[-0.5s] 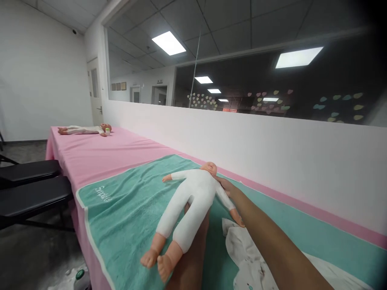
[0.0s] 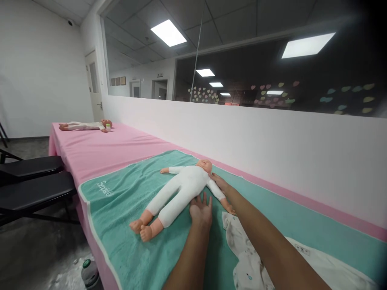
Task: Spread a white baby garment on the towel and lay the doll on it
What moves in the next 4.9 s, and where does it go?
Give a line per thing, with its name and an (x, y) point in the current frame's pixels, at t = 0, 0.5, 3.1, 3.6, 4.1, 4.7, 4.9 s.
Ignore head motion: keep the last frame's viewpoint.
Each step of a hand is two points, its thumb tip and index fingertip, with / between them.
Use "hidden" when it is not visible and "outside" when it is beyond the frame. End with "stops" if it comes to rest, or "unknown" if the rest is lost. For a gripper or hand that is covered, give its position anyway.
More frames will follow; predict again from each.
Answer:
white baby clothes with teal and pink print: (249, 256) (288, 285) hidden hidden hidden hidden hidden
white long-sleeved baby shirt: outside outside outside outside hidden (302, 266) (283, 255)
left hand: (193, 197)/(193, 188) (246, 219)/(240, 209) unknown

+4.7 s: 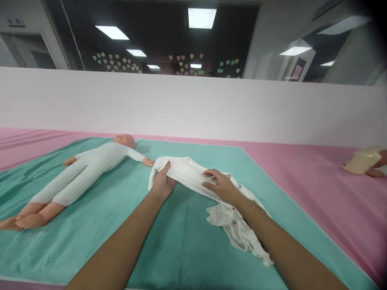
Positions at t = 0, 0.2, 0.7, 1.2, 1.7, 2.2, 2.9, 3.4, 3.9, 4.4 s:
white long-sleeved baby shirt: (190, 175) (182, 175) (189, 183) (183, 188) (172, 184) (187, 184) (199, 211) outside hidden hidden
crumpled white patterned baby pants: (239, 231) (239, 231) (246, 237) (288, 223) stops
left hand: (171, 162)/(173, 160) (158, 160)/(158, 159) (165, 166)/(162, 164) (160, 165)/(162, 159) (157, 168)/(166, 158) (155, 160)/(156, 160) (204, 194)/(210, 179) (213, 218)/(211, 205) (160, 209)/(140, 220) unknown
right hand: (205, 184)/(205, 175) (210, 184)/(210, 180) (208, 213)/(210, 212) (233, 190)/(232, 189) (180, 168)/(178, 168) (206, 150)/(210, 151) (216, 178)/(204, 183) (235, 196)/(204, 195) (306, 225)/(247, 201) unknown

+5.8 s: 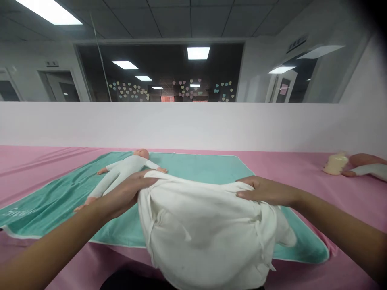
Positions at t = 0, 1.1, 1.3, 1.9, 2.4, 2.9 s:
white long-sleeved baby shirt: (207, 232) (193, 187) (192, 186) (192, 177) (191, 180) (194, 178)
left hand: (162, 182)/(163, 188) (192, 182)/(193, 180) (188, 177)/(186, 173) (184, 174)/(186, 165) (182, 177)/(185, 169) (191, 193)/(191, 188)
right hand: (242, 198)/(236, 200) (196, 181)/(197, 178) (196, 178)/(202, 173) (197, 178)/(204, 162) (196, 177)/(201, 169) (193, 190)/(193, 182)

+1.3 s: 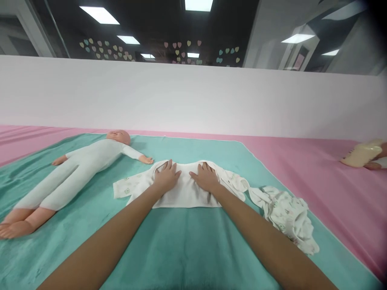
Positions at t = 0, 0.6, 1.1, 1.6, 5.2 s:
baby doll with white cloth body: (90, 159) (90, 159) (90, 159) (90, 159) (196, 182)
white long-sleeved baby shirt: (184, 184) (184, 172) (183, 175) (187, 177) (173, 179)
left hand: (180, 172)/(178, 165) (174, 168)/(177, 154) (171, 171)/(176, 160) (182, 199)/(183, 189) (184, 205)/(177, 199)
right hand: (191, 172)/(199, 165) (191, 173)/(202, 151) (190, 171)/(198, 159) (186, 193)/(186, 179) (217, 161)/(215, 157)

